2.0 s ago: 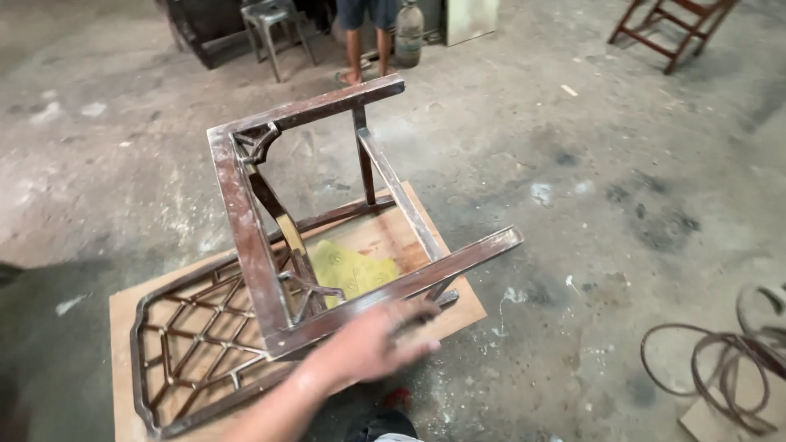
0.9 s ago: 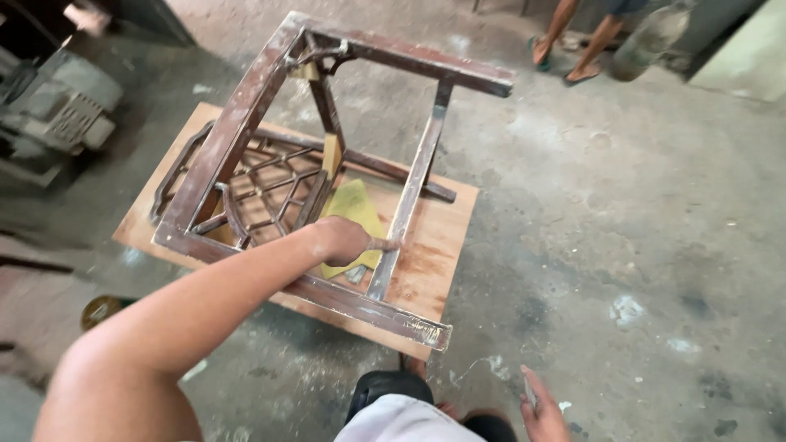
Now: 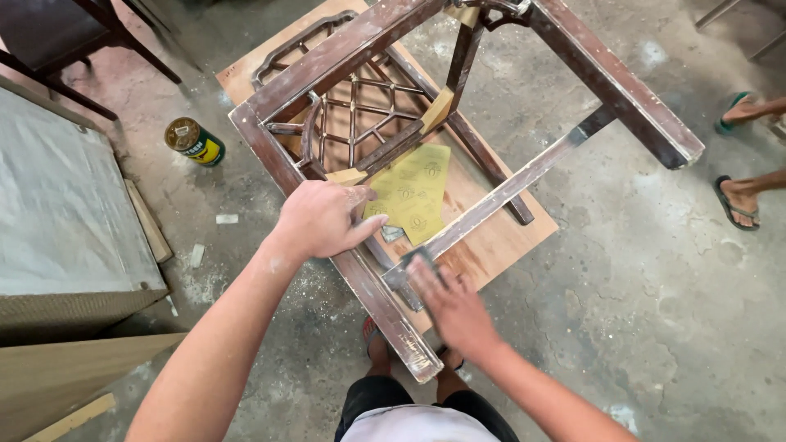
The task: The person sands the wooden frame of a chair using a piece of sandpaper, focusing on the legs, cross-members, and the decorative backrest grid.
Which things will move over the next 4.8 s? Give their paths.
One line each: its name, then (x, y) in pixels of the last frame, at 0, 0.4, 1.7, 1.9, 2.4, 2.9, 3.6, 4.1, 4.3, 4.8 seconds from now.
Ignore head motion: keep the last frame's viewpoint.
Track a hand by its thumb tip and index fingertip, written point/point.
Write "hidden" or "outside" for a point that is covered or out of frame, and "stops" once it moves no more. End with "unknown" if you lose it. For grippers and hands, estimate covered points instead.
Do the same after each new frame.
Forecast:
folded dark gray sandpaper: (420, 266) (404, 276) (521, 189) (502, 203) (515, 199) (529, 190) (404, 281) (455, 244) (479, 225) (421, 300)
left hand: (379, 219)/(372, 200) (378, 223)/(373, 204) (382, 217)/(373, 199) (380, 221)/(371, 203) (380, 222)/(371, 201) (373, 225)/(369, 206) (378, 224)/(371, 204) (378, 225)/(371, 204) (378, 221)/(369, 200) (393, 232)/(379, 201)
right hand: (442, 298)/(420, 263) (434, 314)/(397, 277) (519, 206)/(532, 163) (466, 210)/(515, 184) (502, 188)/(549, 174) (524, 182)/(558, 162) (391, 296)/(395, 277) (452, 256)/(462, 225) (480, 260)/(494, 209) (456, 341)/(433, 310)

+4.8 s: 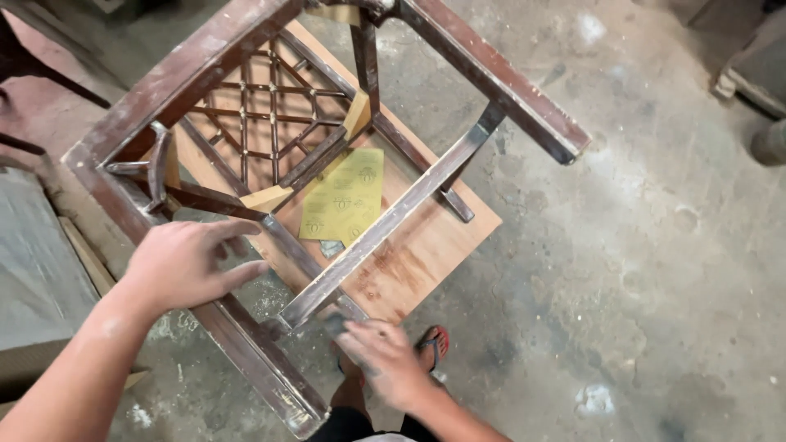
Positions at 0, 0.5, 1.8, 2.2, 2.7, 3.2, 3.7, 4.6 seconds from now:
folded dark gray sandpaper: (336, 327) (557, 355) (401, 235) (359, 265) (365, 252) (331, 273) (383, 217) (374, 235)
left hand: (265, 268)/(257, 231) (434, 215)/(423, 211) (234, 284)/(232, 277) (217, 282)/(214, 282) stops
right hand: (382, 364)/(345, 337) (556, 361)/(568, 348) (417, 283)/(390, 221) (386, 305)/(352, 275) (395, 283)/(355, 251) (351, 302)/(322, 276) (395, 264)/(372, 226) (386, 276)/(365, 242)

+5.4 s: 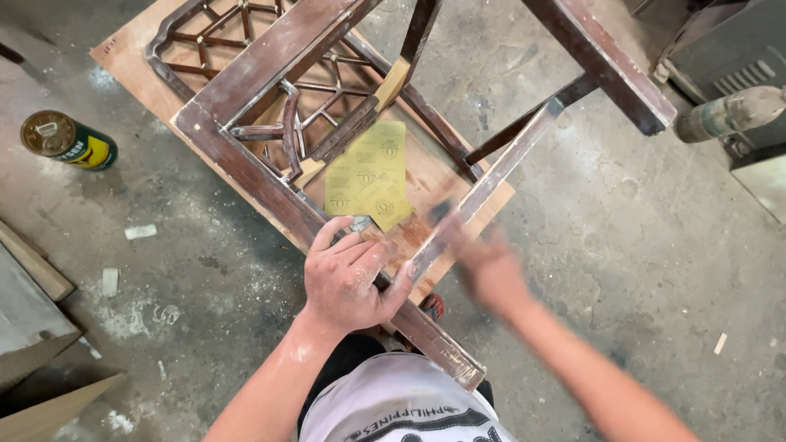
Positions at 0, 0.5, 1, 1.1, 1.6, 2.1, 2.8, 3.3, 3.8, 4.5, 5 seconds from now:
folded dark gray sandpaper: (443, 216) (446, 213) (427, 252) (471, 210) (580, 194) (496, 226) (455, 222) (453, 217) (461, 215) (486, 189) (469, 209)
right hand: (465, 273)/(435, 237) (429, 307)/(405, 287) (452, 282)/(424, 258) (495, 250)/(474, 207) (576, 202)/(592, 200) (492, 254)/(503, 227) (464, 257)/(453, 226) (461, 251)/(449, 221) (461, 259)/(455, 204) (511, 225)/(486, 176) (489, 250)/(466, 201)

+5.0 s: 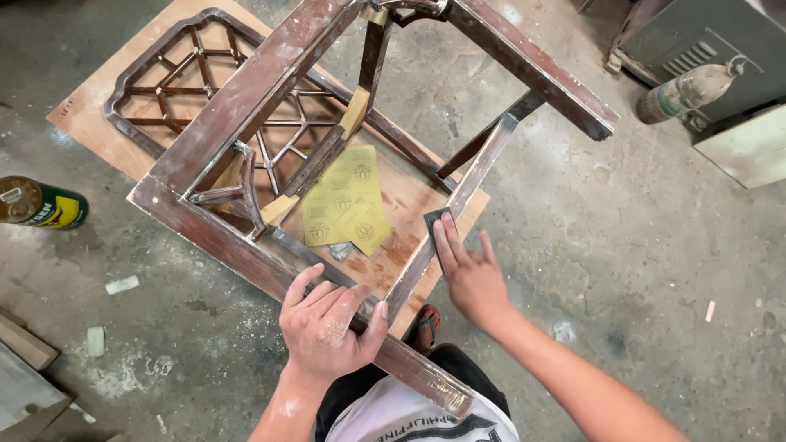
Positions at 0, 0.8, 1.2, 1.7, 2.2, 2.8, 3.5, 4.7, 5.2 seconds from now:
folded dark gray sandpaper: (438, 232) (451, 191) (463, 178) (499, 135) (475, 167) (438, 222) (531, 248) (291, 434) (142, 374)
left hand: (380, 300)/(371, 293) (383, 301)/(375, 298) (382, 294)/(376, 293) (394, 302)/(381, 290) (382, 291)/(375, 286) (401, 309)/(376, 286) (476, 391)/(415, 335) outside/(253, 432) (143, 391)/(140, 382)
right hand: (464, 268)/(434, 225) (498, 233)/(454, 185) (503, 198)/(468, 177) (521, 168)/(497, 128) (507, 191)/(470, 163) (488, 237)/(442, 203) (534, 253)/(528, 242) (305, 432)/(308, 427) (156, 380)/(135, 344)

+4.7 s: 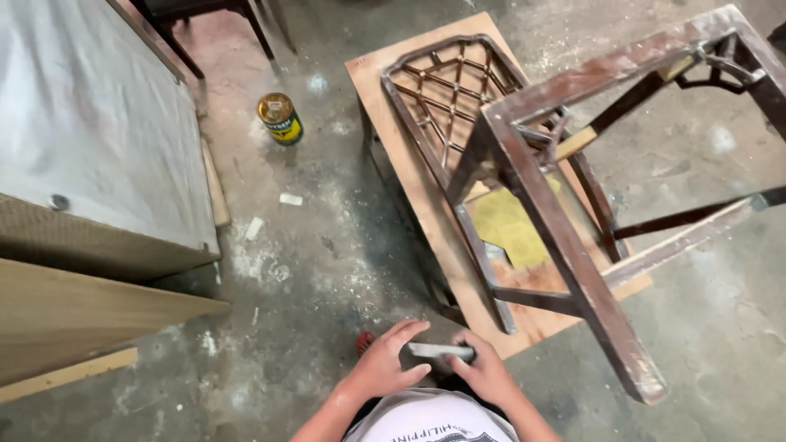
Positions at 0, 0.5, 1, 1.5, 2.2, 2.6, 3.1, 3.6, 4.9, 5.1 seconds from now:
folded dark gray sandpaper: (440, 351) (370, 240) (364, 167) (322, 92) (365, 43) (373, 52) outside (421, 3) (438, 69) (439, 71)
left hand: (426, 368)/(428, 325) (365, 251)/(364, 245) (359, 178)/(346, 174) (318, 100)/(304, 96) (363, 45)/(377, 51) (372, 51)/(381, 61) outside outside/(431, 9) (432, 55)/(434, 73) (431, 60)/(431, 77)
right hand: (451, 357)/(457, 353) (378, 249)/(378, 217) (366, 168)/(364, 165) (406, 169)/(413, 172) (383, 197)/(388, 209) (387, 176)/(390, 189) (350, 154)/(350, 163) (383, 126)/(379, 150) (404, 143)/(401, 157) (406, 142)/(400, 157)

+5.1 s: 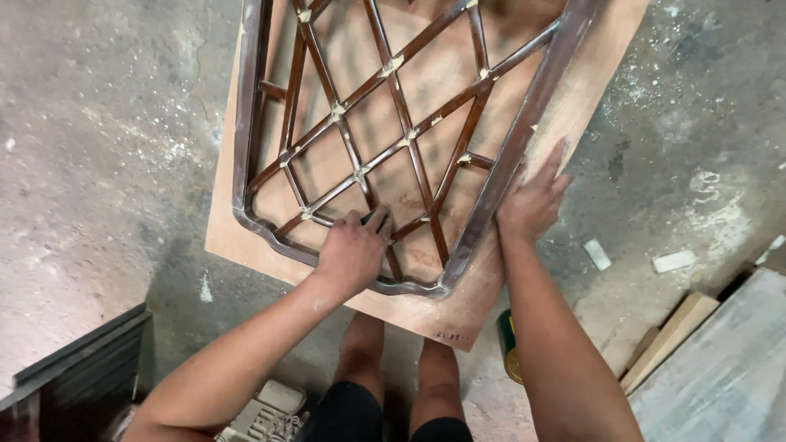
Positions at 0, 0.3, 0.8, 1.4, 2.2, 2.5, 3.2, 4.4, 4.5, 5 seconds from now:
folded dark gray sandpaper: (373, 220) (375, 220) (368, 215) (371, 223) (414, 241) (412, 239) (410, 248) (428, 255) (428, 264) (429, 267)
left hand: (374, 246)/(391, 223) (375, 250)/(394, 227) (365, 228)/(387, 202) (355, 238)/(383, 219) (425, 250)/(401, 235) (422, 249)/(398, 240) (419, 258)/(409, 226) (443, 261)/(423, 240) (444, 270)/(429, 247) (444, 270)/(428, 242)
right hand: (524, 161)/(565, 142) (520, 162)/(565, 141) (521, 164)/(566, 138) (526, 168)/(565, 142) (513, 174)/(564, 141) (521, 167)/(562, 141) (569, 136)/(613, 104) (488, 190)/(498, 143) stops

